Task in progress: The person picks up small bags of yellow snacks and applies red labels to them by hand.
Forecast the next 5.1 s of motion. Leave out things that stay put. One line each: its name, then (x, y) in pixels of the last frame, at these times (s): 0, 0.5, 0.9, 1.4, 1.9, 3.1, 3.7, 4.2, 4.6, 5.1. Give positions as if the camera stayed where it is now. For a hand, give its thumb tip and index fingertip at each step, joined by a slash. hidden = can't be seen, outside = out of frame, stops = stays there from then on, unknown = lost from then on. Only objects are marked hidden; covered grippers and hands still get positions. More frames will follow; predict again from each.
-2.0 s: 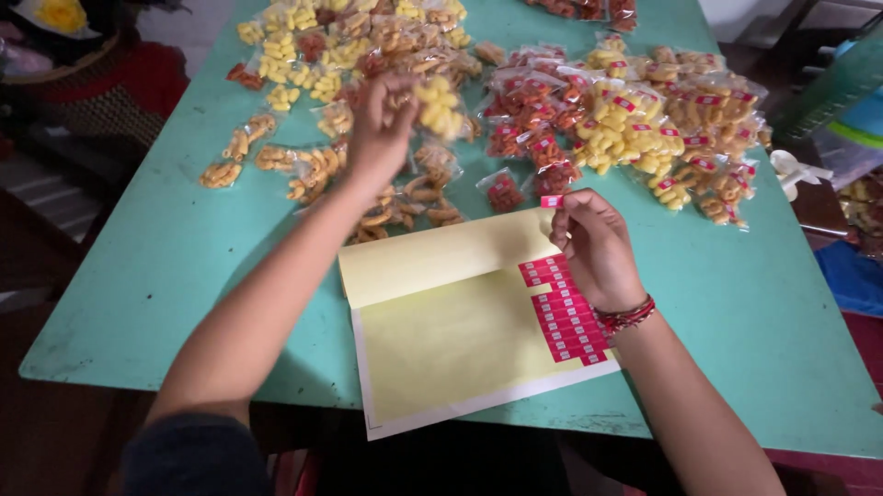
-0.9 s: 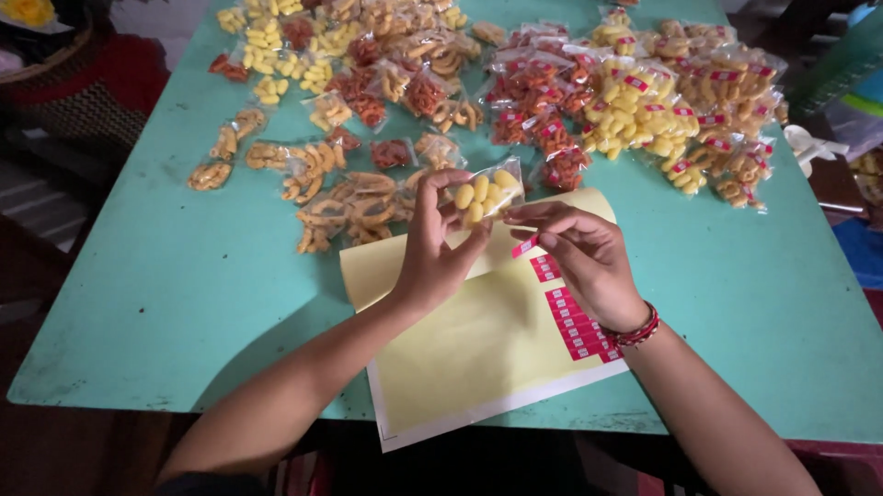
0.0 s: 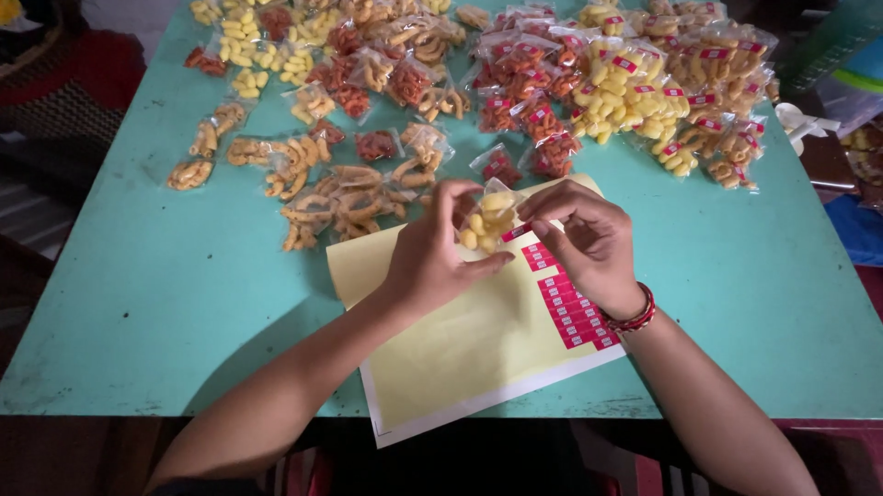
small red label: (516, 231) (517, 233) (524, 218) (525, 223) (523, 226) (499, 236) stops
left hand: (506, 258)/(472, 190) (513, 252)/(495, 221) (498, 238)/(485, 208) (507, 239)/(494, 215) (497, 240)/(487, 214) (512, 264)/(494, 218) (505, 248)/(498, 218) (500, 241)/(497, 213) stops
right hand: (530, 223)/(532, 227) (532, 221)/(534, 226) (545, 207)/(541, 224) (544, 214)/(542, 229) (541, 218)/(539, 229) (513, 230)/(514, 236) stops

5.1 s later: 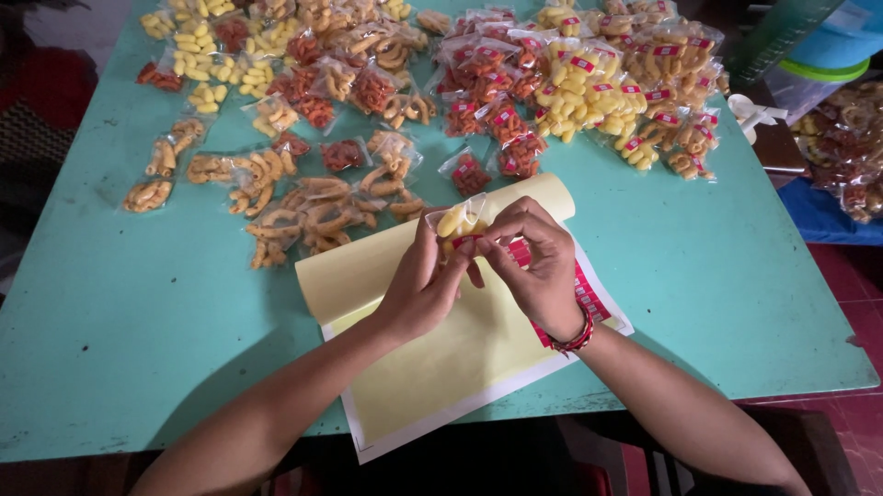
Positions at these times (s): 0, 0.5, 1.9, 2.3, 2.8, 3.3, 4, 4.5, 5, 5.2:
small bag of yellow snacks: (461, 229) (461, 229) (460, 233) (460, 231) (466, 234) (467, 232) (467, 242) (466, 249) stops
left hand: (471, 247)/(467, 223) (471, 246)/(467, 223) (471, 251)/(458, 222) (474, 247)/(459, 218) (474, 250)/(462, 219) (472, 244)/(460, 229) (450, 243)/(465, 243) (441, 234)/(462, 255) stops
right hand: (480, 240)/(485, 241) (480, 238)/(484, 240) (473, 239)/(484, 242) (475, 234)/(485, 233) (484, 234)/(501, 250) (482, 237)/(493, 256) (484, 241)/(480, 268) (484, 249)/(480, 277) (479, 252)/(475, 280) (481, 251)/(472, 281)

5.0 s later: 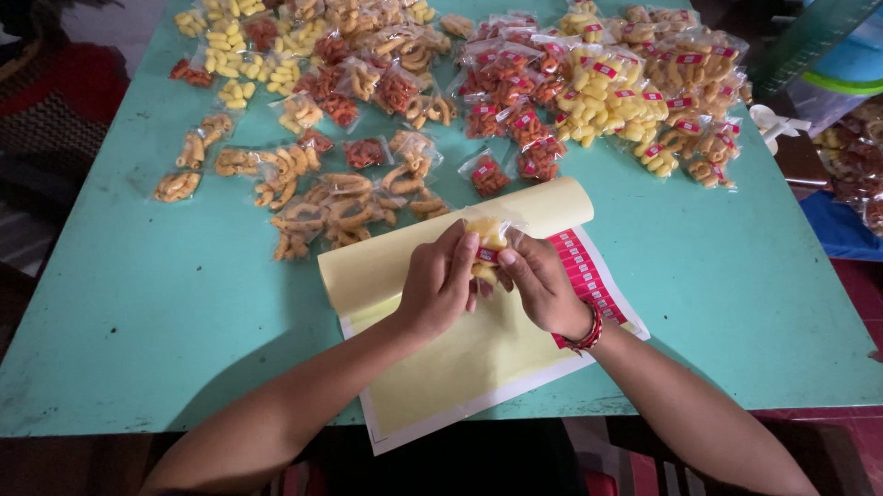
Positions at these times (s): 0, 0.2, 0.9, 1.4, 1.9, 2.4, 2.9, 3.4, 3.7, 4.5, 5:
small bag of yellow snacks: (486, 248) (487, 247) (495, 227) stops
small red label: (487, 255) (487, 254) (497, 235) (495, 243) (495, 242) (491, 236) (490, 231) stops
left hand: (471, 230)/(486, 257) (469, 228)/(487, 257) (486, 235)/(477, 225) (487, 243)/(472, 232) (491, 243)/(474, 230) (496, 242)/(474, 224) (495, 241)/(475, 228) (490, 235)/(483, 228) (486, 233)/(484, 231) (475, 232)/(484, 219) (477, 230)/(490, 216)
right hand: (500, 250)/(494, 278) (501, 249)/(491, 279) (518, 234)/(506, 247) (507, 234)/(506, 245) (511, 236)/(507, 249) (506, 238)/(503, 249) (510, 232)/(501, 249) (516, 232)/(510, 251) stops

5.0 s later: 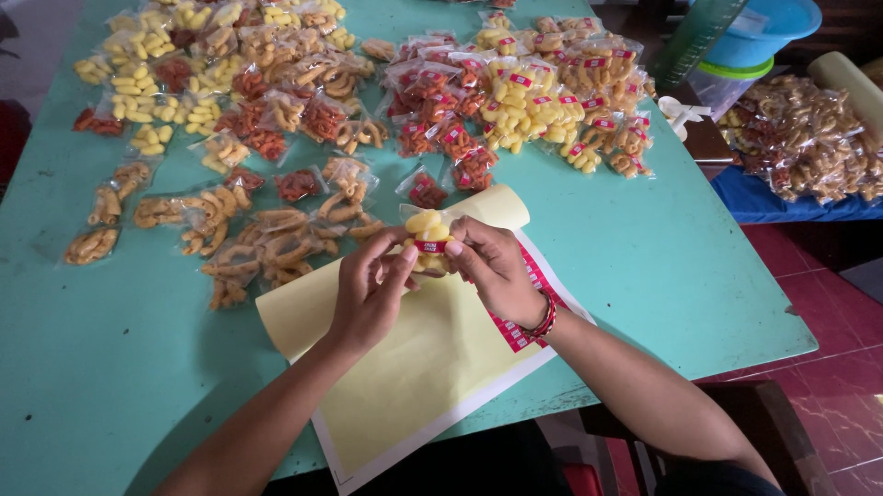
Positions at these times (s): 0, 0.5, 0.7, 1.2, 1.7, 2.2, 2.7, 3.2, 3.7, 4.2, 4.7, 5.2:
small bag of yellow snacks: (429, 241) (431, 241) (478, 188) hidden hidden hidden hidden hidden hidden hidden hidden hidden
small red label: (430, 247) (433, 245) (481, 193) hidden hidden hidden hidden hidden hidden hidden hidden hidden
left hand: (411, 250)/(424, 234) (410, 252)/(422, 231) (418, 263)/(409, 207) (487, 358)/(501, 329) (478, 353)/(492, 329) (473, 343)/(481, 322) stops
right hand: (452, 241)/(452, 261) (453, 240)/(453, 260) (510, 190)/(490, 203) (550, 29)/(559, 67) (548, 30)/(545, 67) (512, 299)/(496, 295) (507, 351)/(508, 343) (508, 355)/(512, 342) (507, 354)/(519, 340) (505, 351)/(517, 340) (520, 341)/(521, 339) (530, 325)/(520, 330)

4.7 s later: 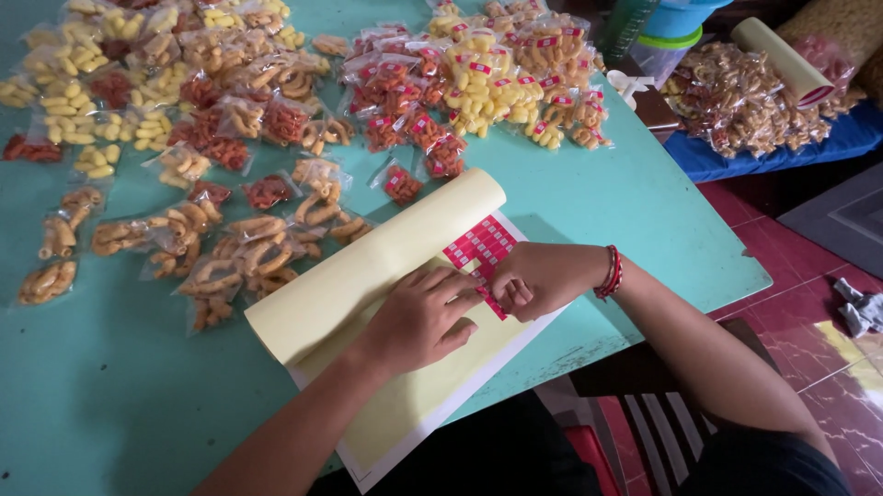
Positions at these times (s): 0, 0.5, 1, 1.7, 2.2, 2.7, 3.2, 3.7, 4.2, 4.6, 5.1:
small bag of yellow snacks: (181, 164) (181, 164) (181, 164) (181, 164) (181, 164) (181, 164) (181, 164) (181, 163) (181, 163) (181, 162) (215, 125)
small red label: hidden (516, 306) (520, 306) (441, 265) (407, 244) (430, 258) (432, 259) (431, 219) (436, 202) (432, 214) (434, 203)
left hand: (471, 322)/(480, 298) (470, 323)/(478, 300) (471, 322)/(479, 299) (448, 274)/(432, 248) (409, 240)/(398, 240) (425, 253)/(422, 250) (423, 254)/(420, 254) (290, 166)/(267, 135) (139, 91)/(148, 95) (193, 165)/(152, 167) (228, 148)/(179, 113)
right hand: (517, 315)/(518, 313) (524, 298)/(516, 305) (528, 295)/(519, 300) (454, 258)/(445, 259) (425, 244)/(416, 238) (435, 237)/(426, 261) (437, 240)/(421, 256) (448, 215)/(442, 209) (463, 186)/(447, 196) (456, 196)/(444, 207) (457, 197)/(449, 199)

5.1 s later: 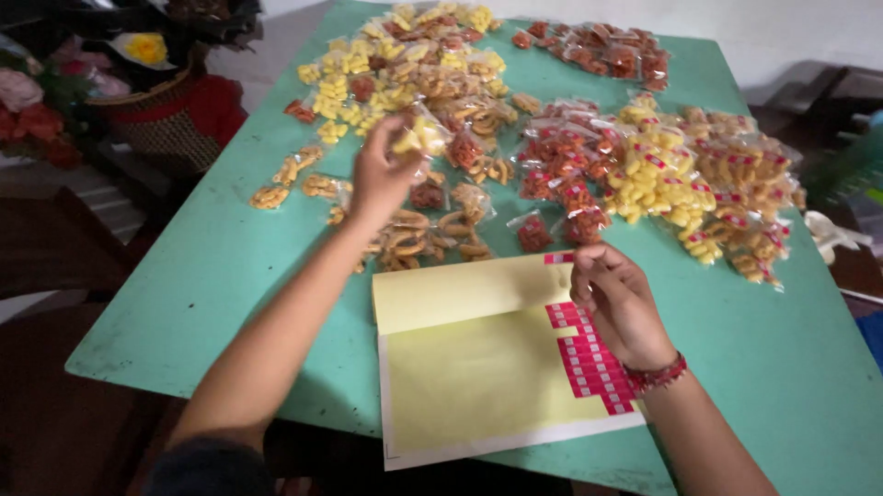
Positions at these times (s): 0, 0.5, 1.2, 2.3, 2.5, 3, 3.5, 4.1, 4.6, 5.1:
small bag of yellow snacks: (421, 135) (516, 230) (524, 264) (526, 275) (523, 265) stops
small red label: (559, 258) (572, 259) (548, 278) (594, 257) (556, 275) (537, 277) stops
left hand: (423, 154)/(404, 119) (520, 244)/(508, 217) (528, 283)/(521, 255) (538, 300)/(534, 266) (534, 285)/(529, 262) (539, 288)/(532, 263) (537, 298)/(533, 272) (537, 293)/(535, 268) (532, 282)/(536, 269) (531, 276)/(534, 267)
right hand: (582, 262)/(574, 260) (594, 260)/(589, 260) (569, 274)/(567, 283) (623, 259)/(612, 257) (583, 276)/(576, 274) (555, 274)/(555, 281) (546, 271)/(547, 278) stops

